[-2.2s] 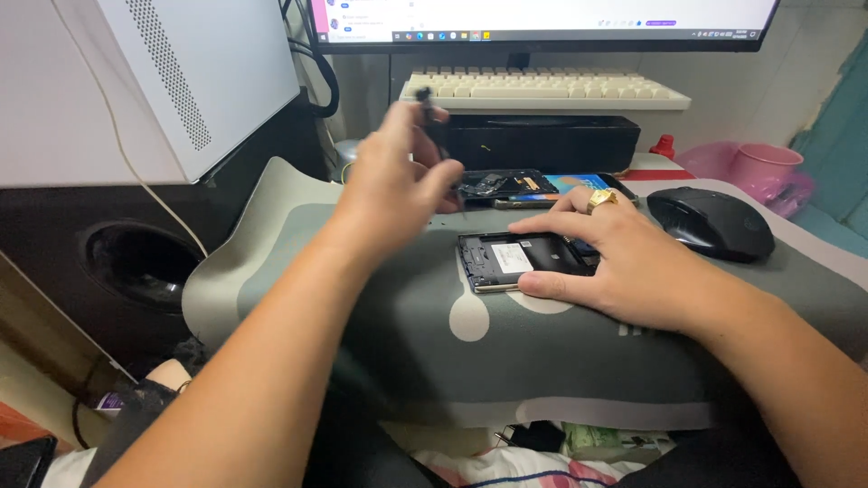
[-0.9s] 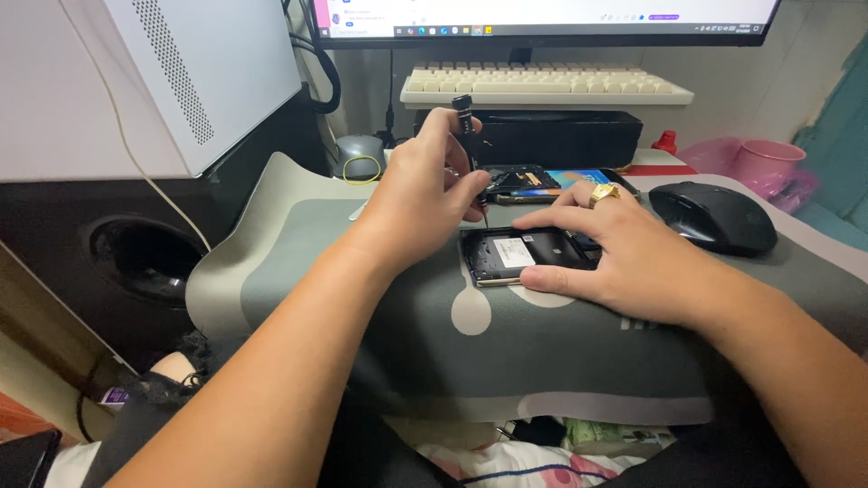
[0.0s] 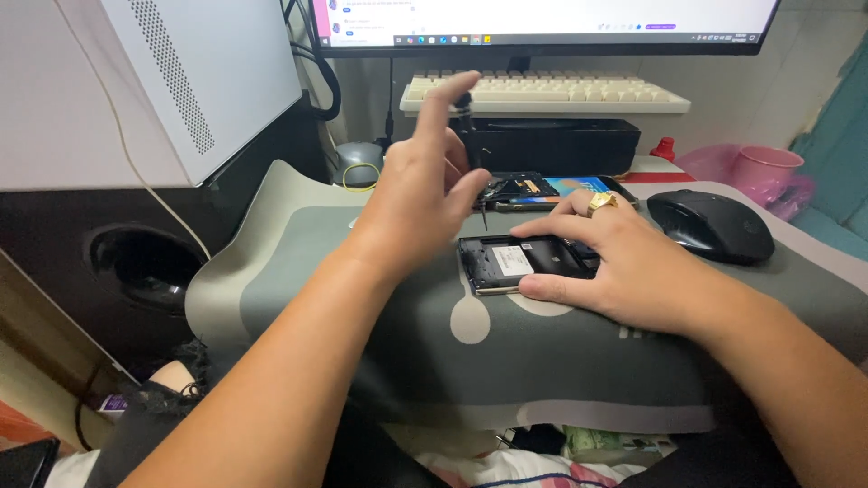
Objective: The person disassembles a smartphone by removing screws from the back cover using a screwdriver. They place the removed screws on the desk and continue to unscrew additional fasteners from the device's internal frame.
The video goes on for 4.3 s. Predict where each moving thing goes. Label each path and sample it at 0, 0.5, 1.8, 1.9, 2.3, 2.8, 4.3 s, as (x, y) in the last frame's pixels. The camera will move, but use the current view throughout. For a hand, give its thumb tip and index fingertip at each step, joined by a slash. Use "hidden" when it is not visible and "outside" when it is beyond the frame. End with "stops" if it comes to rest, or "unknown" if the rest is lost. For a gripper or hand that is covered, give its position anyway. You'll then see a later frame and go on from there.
black precision screwdriver: (471, 149) (389, 151) (371, 127) (373, 130) (377, 188) (378, 191) (374, 172)
black wireless mouse: (711, 225) (711, 225) (697, 214) stops
left hand: (480, 177)/(473, 80) (402, 161)/(388, 146) (382, 133)/(372, 120) (387, 137)/(372, 125) (378, 213)/(357, 221) (377, 215)/(363, 228) (384, 188)/(372, 193)
right hand: (525, 287)/(510, 237) (525, 285)/(513, 234) (678, 222)/(662, 195) (679, 218)/(663, 193) (676, 226)/(660, 198) (683, 230)/(667, 201) (681, 227)/(667, 195)

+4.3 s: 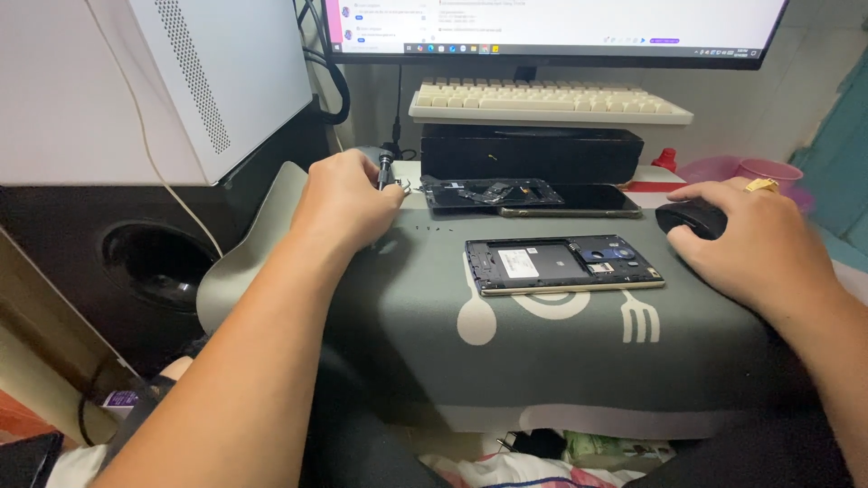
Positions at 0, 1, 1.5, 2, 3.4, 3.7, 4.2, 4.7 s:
black precision screwdriver: (384, 175) (386, 158) (391, 158) (396, 160) (442, 163) (448, 165) (456, 163) (472, 162)
black wireless mouse: (703, 221) (719, 236) stops
left hand: (393, 190)/(381, 195) (394, 170)/(381, 162) (397, 171)/(389, 162) (403, 172)/(394, 164) (455, 177)/(436, 107) (461, 180)/(444, 114) (467, 180)/(458, 108) (466, 162)/(483, 100)
right hand: (684, 235)/(670, 203) (659, 95)/(642, 81) (630, 92)/(630, 87) (629, 94)/(627, 89) (501, 284)/(492, 243) stops

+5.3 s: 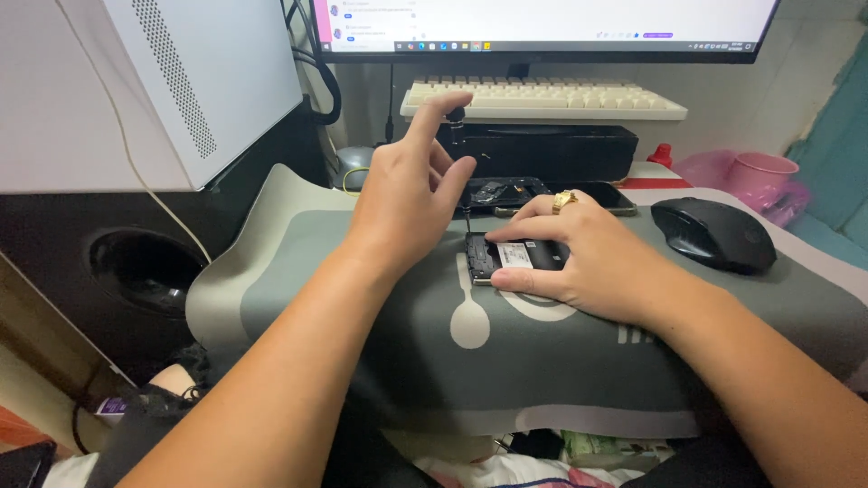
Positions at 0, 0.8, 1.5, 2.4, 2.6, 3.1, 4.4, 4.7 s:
black precision screwdriver: (460, 160) (404, 145) (370, 157) (431, 169) (434, 169) (423, 163) (440, 158) (463, 168)
left hand: (468, 164)/(471, 102) (422, 157)/(399, 125) (378, 157)/(367, 158) (447, 172)/(432, 165) (450, 173)/(436, 166) (438, 166)/(424, 160) (458, 170)/(422, 105) (479, 182)/(461, 113)

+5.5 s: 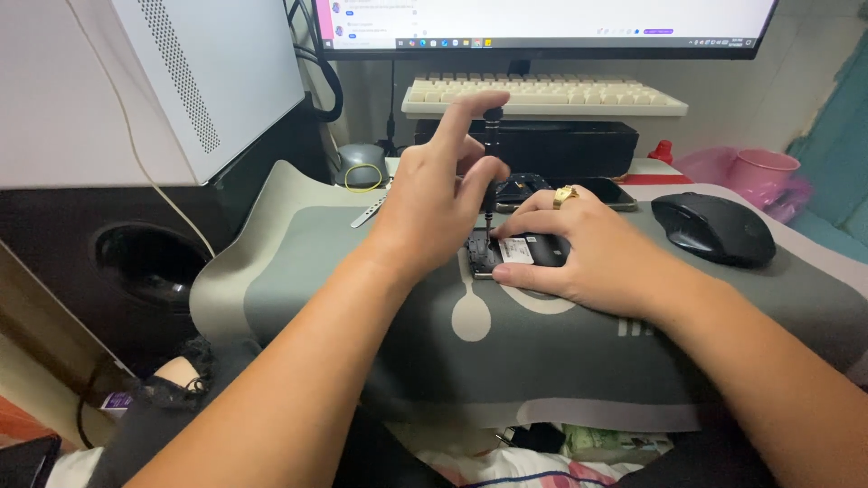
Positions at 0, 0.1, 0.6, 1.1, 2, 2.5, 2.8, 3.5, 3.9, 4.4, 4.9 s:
black precision screwdriver: (491, 163) (491, 164) (489, 161) (489, 164) (468, 164) (475, 164) (480, 165) (483, 165) (461, 150) (428, 163) (408, 146)
left hand: (482, 167)/(505, 104) (500, 166)/(505, 107) (493, 169)/(503, 108) (498, 181)/(502, 103) (483, 188)/(464, 101) (483, 187)/(475, 101) (481, 186)/(483, 100) (479, 186)/(491, 100) (474, 177)/(446, 80) (441, 171)/(427, 157) (423, 156)/(410, 135)

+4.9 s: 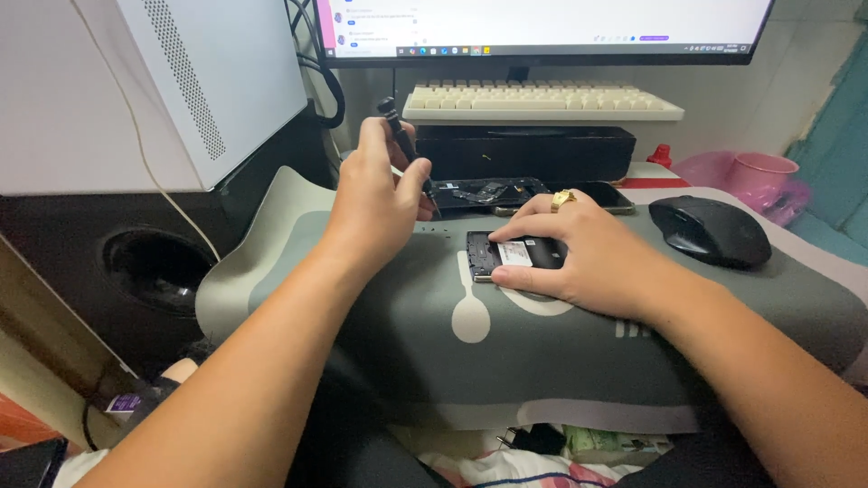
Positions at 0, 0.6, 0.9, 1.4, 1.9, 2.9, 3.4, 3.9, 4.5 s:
black precision screwdriver: (410, 152) (449, 176) (472, 172) (471, 172) (469, 172) (454, 156) (405, 164) (393, 143) (457, 176)
left hand: (424, 162)/(411, 142) (460, 188)/(441, 117) (460, 196)/(483, 112) (484, 184)/(484, 114) (477, 184)/(479, 118) (470, 186)/(448, 91) (425, 176)/(410, 163) (414, 154)/(399, 139) (470, 198)/(460, 117)

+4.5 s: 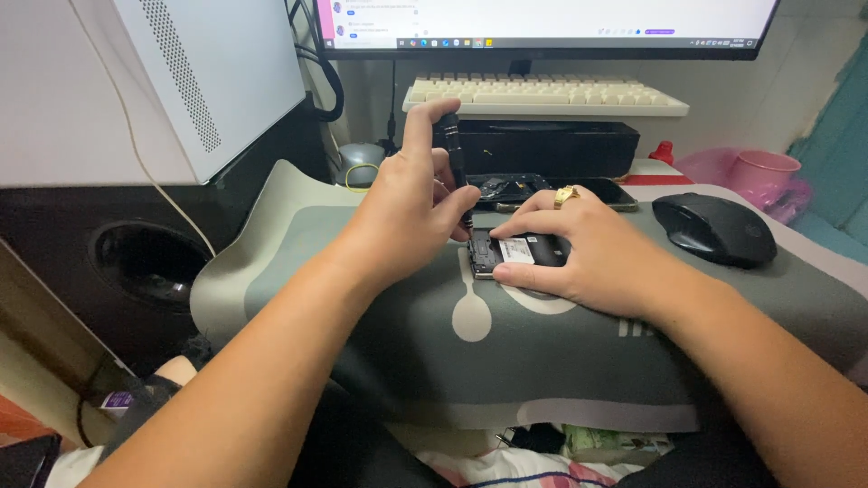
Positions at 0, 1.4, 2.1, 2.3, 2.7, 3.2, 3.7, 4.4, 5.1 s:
black precision screwdriver: (458, 171) (474, 174) (469, 170) (458, 161) (390, 157) (374, 147) (455, 176) (479, 180) (479, 181)
left hand: (471, 194)/(462, 110) (474, 184)/(486, 106) (480, 199)/(481, 103) (472, 194)/(456, 90) (406, 169)/(392, 150) (394, 156)/(375, 142) (471, 200)/(456, 118) (469, 209)/(495, 113) (493, 179)/(495, 117)

